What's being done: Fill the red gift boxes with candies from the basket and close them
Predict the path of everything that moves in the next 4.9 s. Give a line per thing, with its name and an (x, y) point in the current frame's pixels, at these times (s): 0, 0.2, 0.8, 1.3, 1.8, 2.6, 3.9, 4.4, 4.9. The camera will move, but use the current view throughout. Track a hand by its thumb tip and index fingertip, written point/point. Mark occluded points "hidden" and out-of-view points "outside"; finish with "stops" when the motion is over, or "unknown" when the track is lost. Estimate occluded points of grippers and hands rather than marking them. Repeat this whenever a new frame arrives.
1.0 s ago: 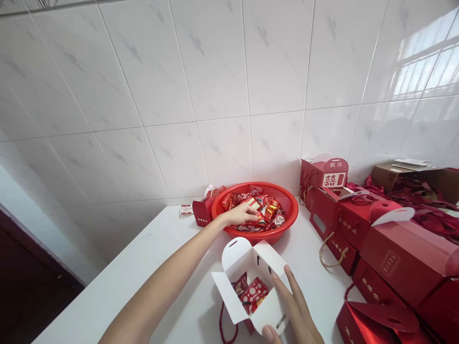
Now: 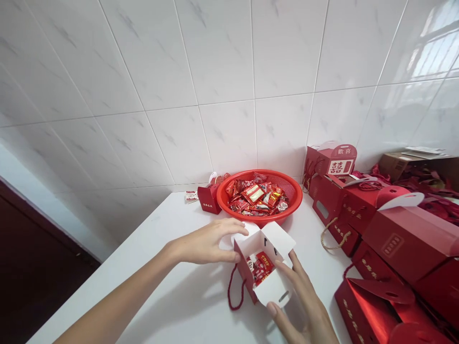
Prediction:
red gift box with gold characters and red cord: (260, 269) (258, 269) (259, 272) (262, 285) (275, 267) (351, 260) (346, 258) stops
small shiny red gift box with round holes: (208, 198) (208, 198) (208, 198) (208, 198) (208, 198) (208, 198) (208, 198) (207, 199) (242, 258)
left hand: (239, 260)/(251, 237) (249, 257)/(257, 226) (249, 252)/(257, 226) (269, 273)/(274, 271) (276, 256)/(278, 249) (356, 255)/(360, 247) unknown
right hand: (275, 296)/(277, 261) (275, 302)/(274, 268) (273, 310)/(273, 275) (280, 283)/(278, 269) (289, 320)/(280, 322) (283, 324)/(280, 338) unknown

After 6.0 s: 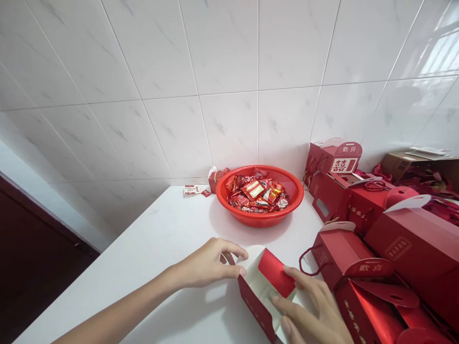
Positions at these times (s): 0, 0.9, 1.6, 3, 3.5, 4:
small shiny red gift box with round holes: (268, 292) (264, 276) (263, 255) hidden hidden (265, 260)
left hand: (248, 275)/(248, 263) (252, 291)/(258, 261) (243, 235)/(243, 232) (261, 211)/(257, 207) (266, 206)/(260, 208) (260, 181)/(260, 182)
right hand: (291, 309)/(276, 302) (264, 301)/(292, 254) (271, 276)/(287, 244) unknown

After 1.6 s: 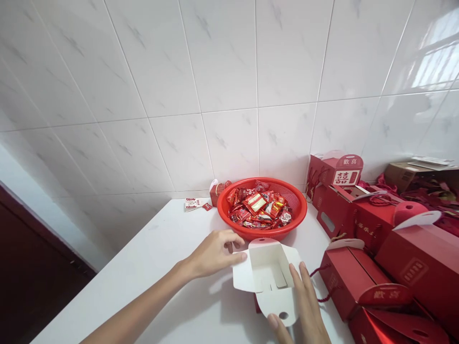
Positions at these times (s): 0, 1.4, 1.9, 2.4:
left hand: (246, 254)/(246, 250) (264, 225)/(260, 221) (270, 220)/(264, 223) (262, 194)/(262, 195)

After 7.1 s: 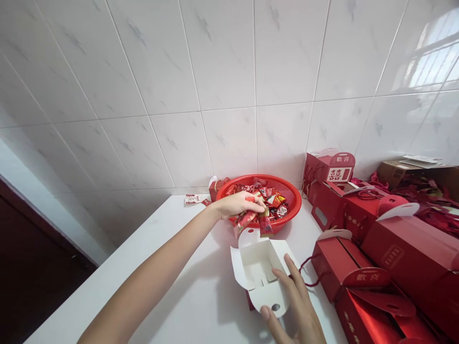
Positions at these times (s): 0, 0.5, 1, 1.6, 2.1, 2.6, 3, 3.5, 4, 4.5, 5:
small shiny red gift box with round holes: (261, 271) (263, 275) (264, 273) (264, 273) (261, 271) (264, 287) (269, 283) (289, 255) (292, 245) (300, 240) (317, 227)
handful of wrapped candies: (251, 216) (257, 249) (261, 273) (261, 273) hidden hidden hidden hidden hidden hidden hidden
left hand: (269, 210)/(263, 213) (278, 225)/(277, 241) (260, 247)/(264, 240) (249, 258)/(254, 248) (253, 260)/(250, 221) (268, 286)/(269, 277) (275, 302)/(274, 271) (292, 267)/(288, 238) (298, 254)/(290, 231) (304, 250)/(296, 227) (314, 236)/(320, 220)
right hand: (273, 297)/(272, 271) (268, 300)/(271, 271) (271, 299)/(275, 270) (276, 302)/(289, 267) (281, 297)/(280, 273) (282, 293)/(282, 274) (288, 292)/(287, 272) (299, 307)/(292, 301) unknown

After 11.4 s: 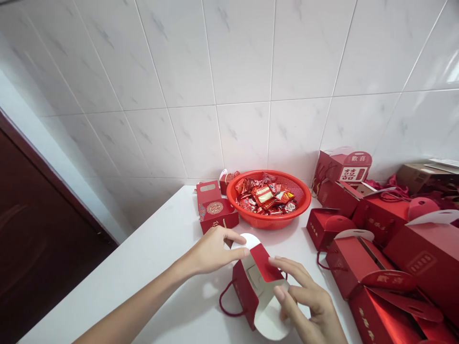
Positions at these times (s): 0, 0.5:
left hand: (249, 254)/(248, 245) (241, 299)/(251, 244)
right hand: (278, 288)/(277, 317) (270, 294)/(264, 262)

